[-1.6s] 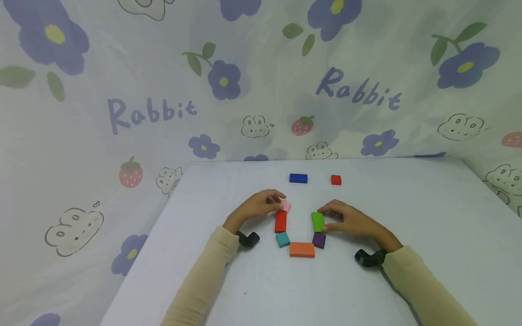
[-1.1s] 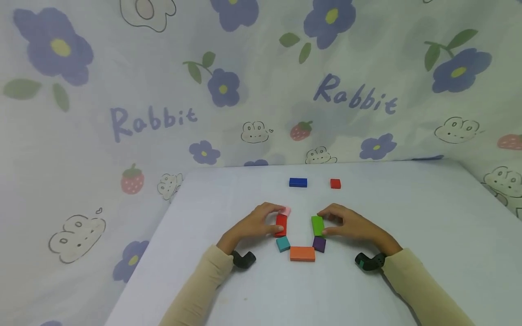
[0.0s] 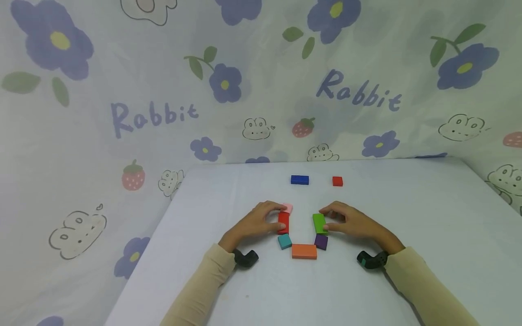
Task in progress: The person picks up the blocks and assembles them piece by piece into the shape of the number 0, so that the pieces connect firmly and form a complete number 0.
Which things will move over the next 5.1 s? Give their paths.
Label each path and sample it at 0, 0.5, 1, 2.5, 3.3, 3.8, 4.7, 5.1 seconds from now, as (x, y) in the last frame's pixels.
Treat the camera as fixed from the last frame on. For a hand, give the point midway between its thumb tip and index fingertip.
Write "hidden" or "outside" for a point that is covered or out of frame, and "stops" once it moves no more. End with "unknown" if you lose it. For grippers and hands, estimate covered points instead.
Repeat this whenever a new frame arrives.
small red square block: (338, 181) (338, 181) (338, 181) (335, 182) (312, 199) (311, 206) stops
right hand: (313, 222) (316, 216) (332, 190) (331, 183) (309, 201) (307, 207) stops

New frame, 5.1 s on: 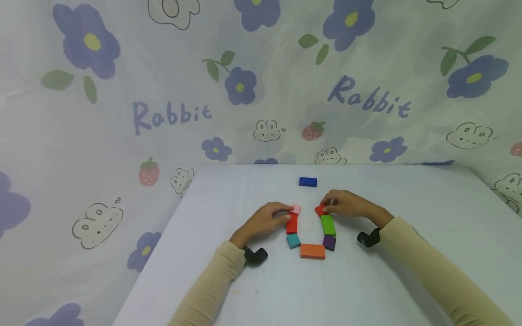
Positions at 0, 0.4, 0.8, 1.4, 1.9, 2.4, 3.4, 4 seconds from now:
right hand: (315, 210) (314, 210) (312, 208) (312, 201) (308, 188) (303, 182) (300, 182) (299, 190)

